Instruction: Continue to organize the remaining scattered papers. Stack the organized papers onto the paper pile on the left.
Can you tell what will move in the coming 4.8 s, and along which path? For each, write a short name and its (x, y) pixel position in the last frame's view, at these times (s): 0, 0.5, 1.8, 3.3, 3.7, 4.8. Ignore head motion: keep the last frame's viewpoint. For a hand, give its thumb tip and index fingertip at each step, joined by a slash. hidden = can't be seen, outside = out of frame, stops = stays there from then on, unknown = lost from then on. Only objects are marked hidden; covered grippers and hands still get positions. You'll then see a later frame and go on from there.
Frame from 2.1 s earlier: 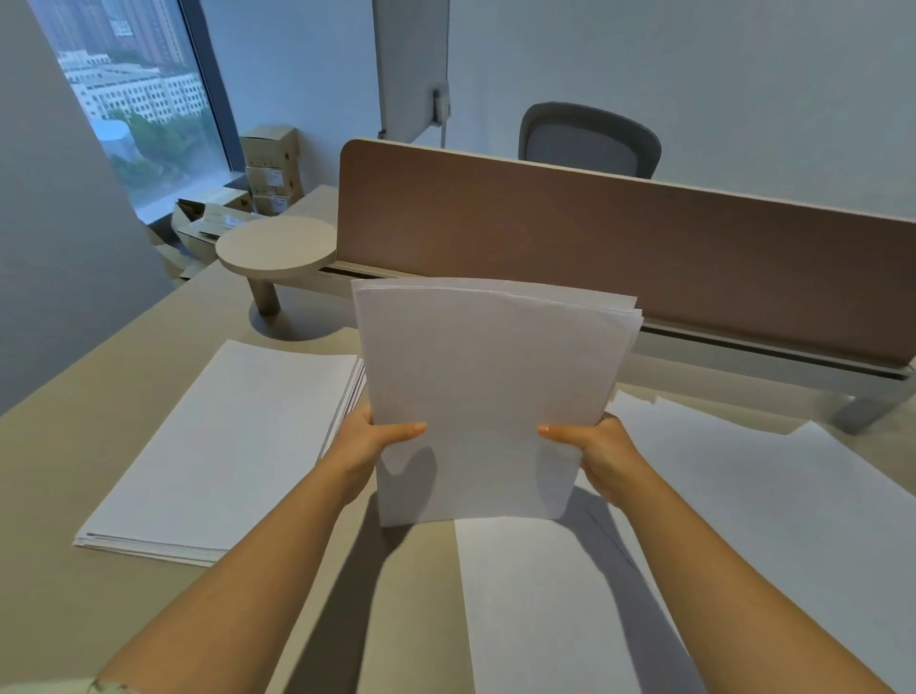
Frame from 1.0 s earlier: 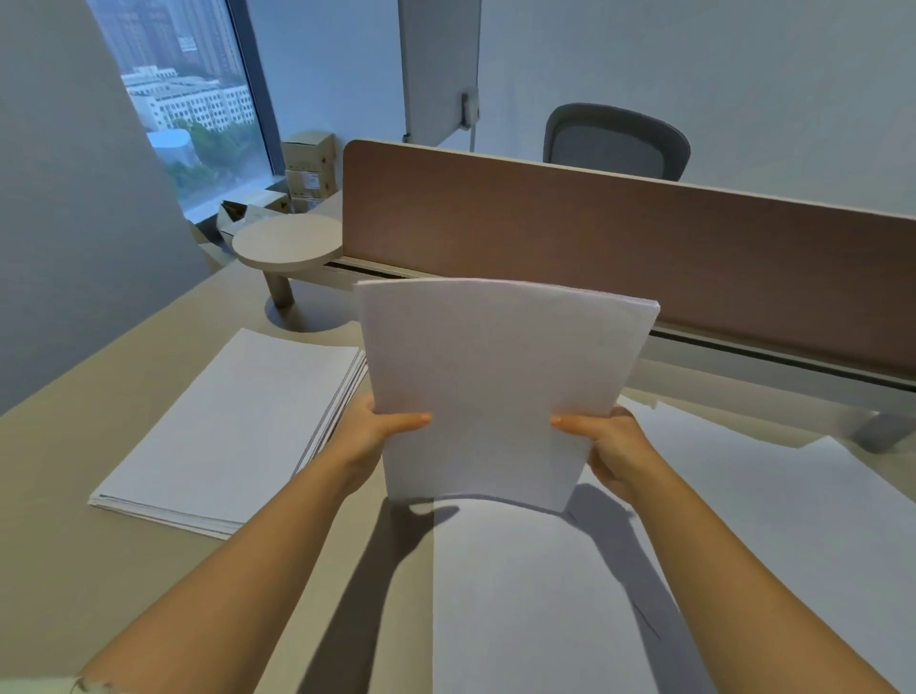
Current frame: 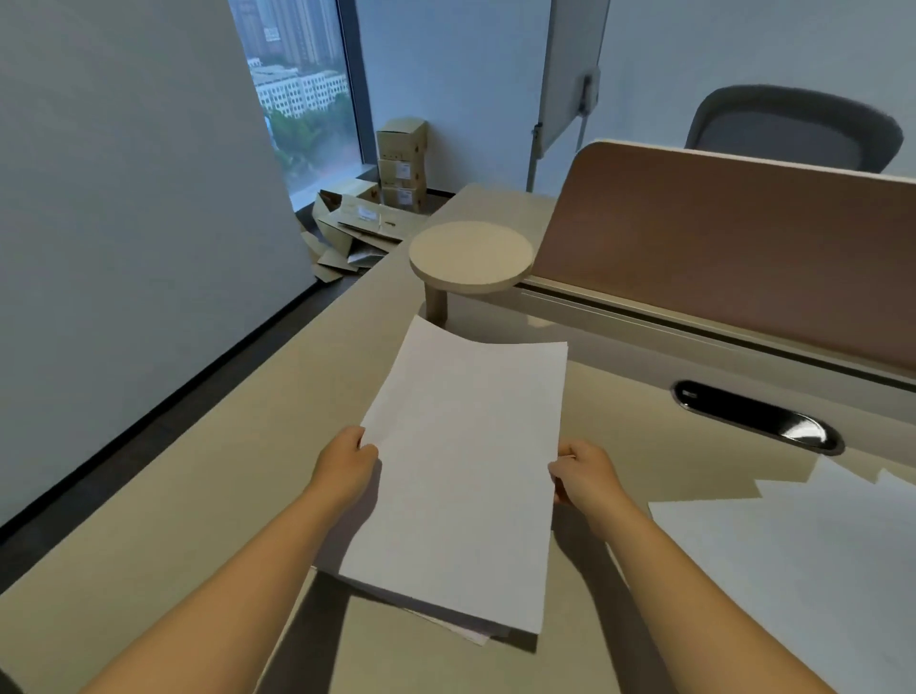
stack of white paper sheets: (458, 472) (466, 451) stops
bunch of white paper sheets: (816, 580) (816, 580) outside outside outside outside
left hand: (359, 447)/(367, 456) (380, 432)/(381, 421) (887, 671)/(811, 594) (884, 689)/(802, 592) outside/(851, 607) outside
right hand: (562, 474)/(549, 470) (547, 475)/(549, 465) outside outside outside outside

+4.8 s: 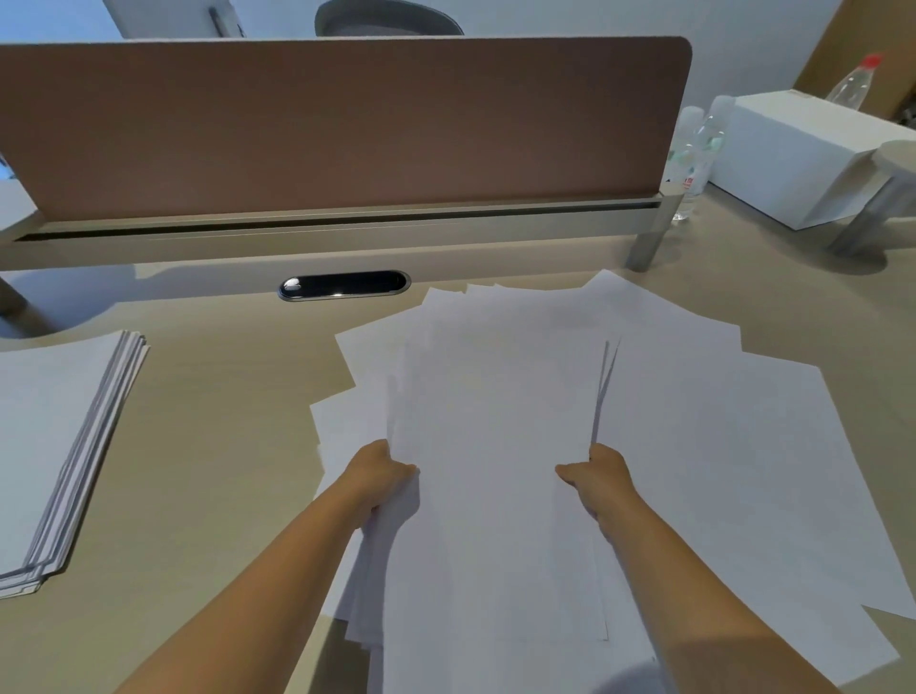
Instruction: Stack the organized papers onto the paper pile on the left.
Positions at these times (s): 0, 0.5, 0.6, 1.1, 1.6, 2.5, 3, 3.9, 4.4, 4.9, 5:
bunch of white paper sheets: (494, 479) (535, 448) (533, 425) (496, 253) (493, 252) (483, 298) (485, 298) (484, 301) (482, 314) (487, 288) (497, 316)
left hand: (409, 470)/(409, 470) (446, 421)/(455, 412) (445, 402)/(454, 397) (378, 271)/(390, 251) (429, 276)/(403, 242) (437, 292)/(413, 259) (430, 248)/(409, 239) (353, 124)/(362, 175) (411, 219)/(387, 213) (466, 320)/(436, 295) (478, 342)/(443, 317)
right hand: (558, 471)/(569, 461) (600, 452)/(602, 441) (600, 432)/(605, 416) (554, 274)/(561, 249) (576, 255)/(579, 237) (576, 259)/(571, 233) (573, 245)/(570, 228) (570, 257)/(569, 230) (566, 277)/(571, 258) (565, 301)/(574, 274) (570, 328)/(569, 305)

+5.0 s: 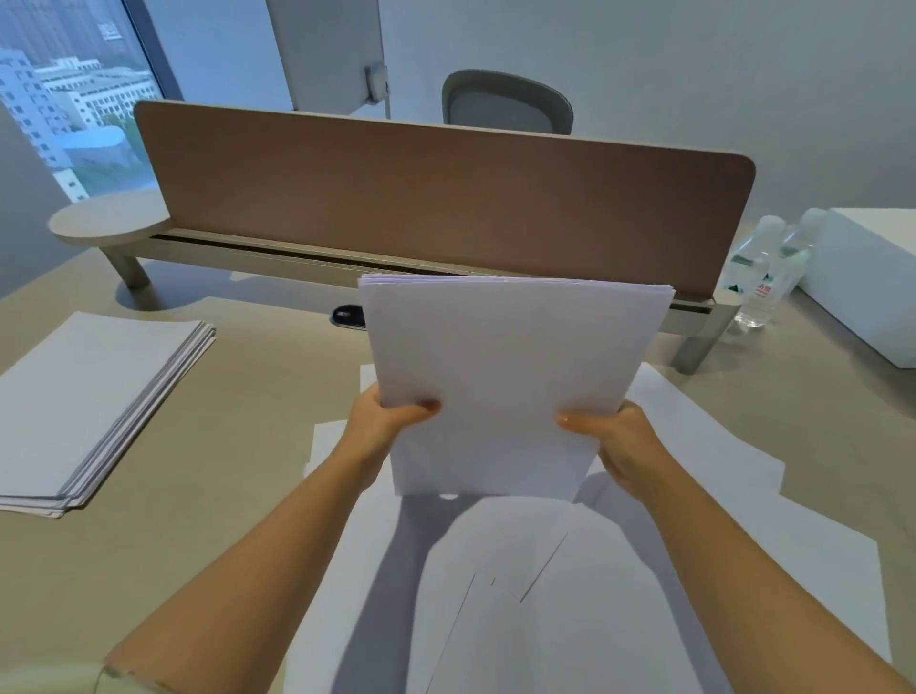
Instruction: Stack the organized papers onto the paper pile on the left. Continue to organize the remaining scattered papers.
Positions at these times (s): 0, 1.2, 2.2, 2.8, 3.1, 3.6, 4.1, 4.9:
bunch of white paper sheets: (504, 386) outside (154, 412) stops
bunch of white paper sheets: (508, 569) (508, 569) (508, 569) (508, 569) (494, 554) (493, 539) (472, 537) (493, 557)
left hand: (448, 412)/(432, 379) outside/(3, 376) (176, 363)/(197, 358) (411, 475)/(398, 446) (404, 492)/(372, 449) (439, 481)/(412, 456) (408, 521)/(376, 486) (390, 485)/(344, 460)
right hand: (552, 421)/(556, 398) (180, 401)/(157, 394) (308, 393)/(317, 385) (612, 551)/(631, 529) (607, 570)/(670, 560) (567, 515)/(609, 513) (574, 514)/(592, 525) (611, 544)/(659, 531)

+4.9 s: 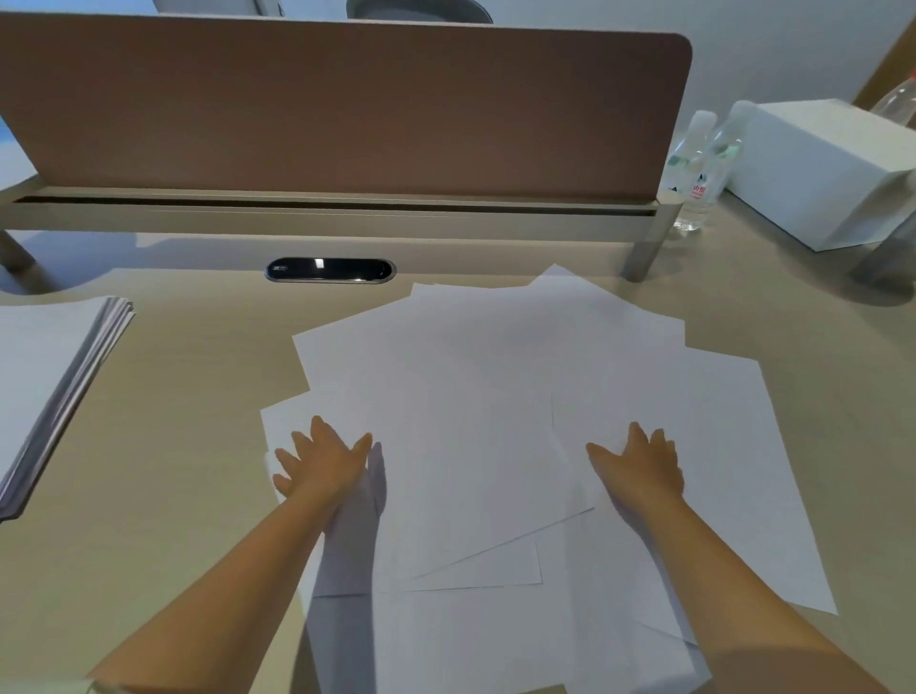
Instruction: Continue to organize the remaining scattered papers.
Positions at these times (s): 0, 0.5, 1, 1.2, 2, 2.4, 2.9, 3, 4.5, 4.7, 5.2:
bunch of white paper sheets: (479, 479) (482, 474) (460, 485) (444, 479) (428, 447) (431, 469) (424, 469) (424, 464) (320, 415) (349, 459) (351, 484)
loose white paper sheets: (723, 458) (671, 423) (622, 417) stops
left hand: (365, 431)/(311, 416) (430, 416)/(384, 381) (396, 435)/(343, 421) (355, 445)/(314, 439) (340, 437)/(339, 435) (325, 422)/(340, 442) (328, 417)/(299, 441) (327, 406)/(307, 432) (189, 426)/(194, 411) (230, 459)/(238, 458) (253, 482)/(259, 475)
right hand: (588, 446)/(629, 427) (535, 427)/(567, 405) (523, 446)/(563, 423) (520, 452)/(530, 448) (498, 423)/(492, 401) (490, 440)/(494, 434) (499, 424)/(504, 402) (502, 425)/(500, 406) (378, 366)/(372, 342) (399, 414)/(402, 387) (409, 442)/(408, 442)

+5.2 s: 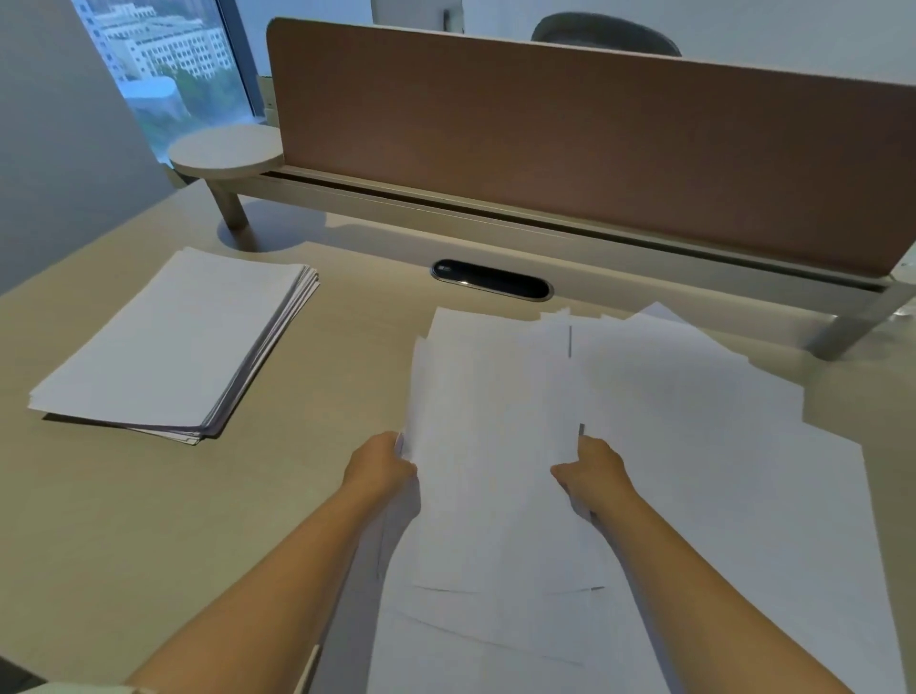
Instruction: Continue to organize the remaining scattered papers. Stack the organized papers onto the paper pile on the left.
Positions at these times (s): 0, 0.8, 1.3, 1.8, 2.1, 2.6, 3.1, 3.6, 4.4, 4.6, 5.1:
bunch of white paper sheets: (490, 494) (517, 183) (503, 337) (504, 326) (509, 334) (524, 326) (530, 352) (524, 355) (239, 317) (202, 330) (213, 333)
left hand: (406, 465)/(412, 460) (387, 238)/(388, 201) (432, 346)/(415, 299) (427, 279)/(399, 235) (439, 311)/(421, 267) (454, 355)/(444, 315) (463, 335)/(447, 292) (455, 416)/(454, 369) (127, 310)/(154, 300) (98, 325)/(123, 307) (153, 283)/(166, 275)
right hand: (557, 469)/(560, 470) (617, 246)/(628, 266) (586, 319)/(603, 293) (589, 282)/(604, 256) (591, 316)/(597, 286) (590, 344)/(605, 311) (605, 336)/(616, 304) (602, 409)/(588, 376) (314, 317)/(291, 309) (275, 328)/(250, 319) (296, 318)/(299, 310)

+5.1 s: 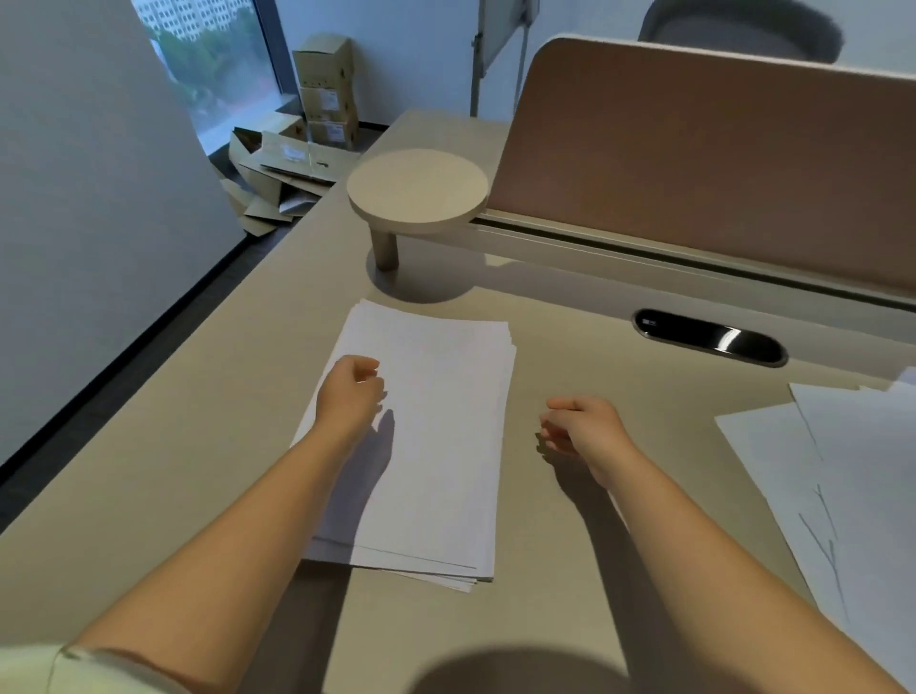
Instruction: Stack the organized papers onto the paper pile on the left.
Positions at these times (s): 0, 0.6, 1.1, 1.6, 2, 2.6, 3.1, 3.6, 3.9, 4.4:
loose white paper sheets: (844, 501) (844, 501) outside (902, 630) (896, 643) (894, 653) (887, 623) (844, 587) (830, 578) (826, 573)
left hand: (370, 376)/(371, 360) (751, 507)/(734, 497) (830, 576)/(754, 516) (847, 553)/(762, 489) (874, 625)/(820, 566) (801, 588)/(817, 626) (784, 529)/(793, 557) (745, 508)/(756, 515) (717, 499)/(733, 509) (703, 473)/(722, 497)
right hand: (545, 417)/(544, 404) outside outside outside outside outside outside outside outside outside

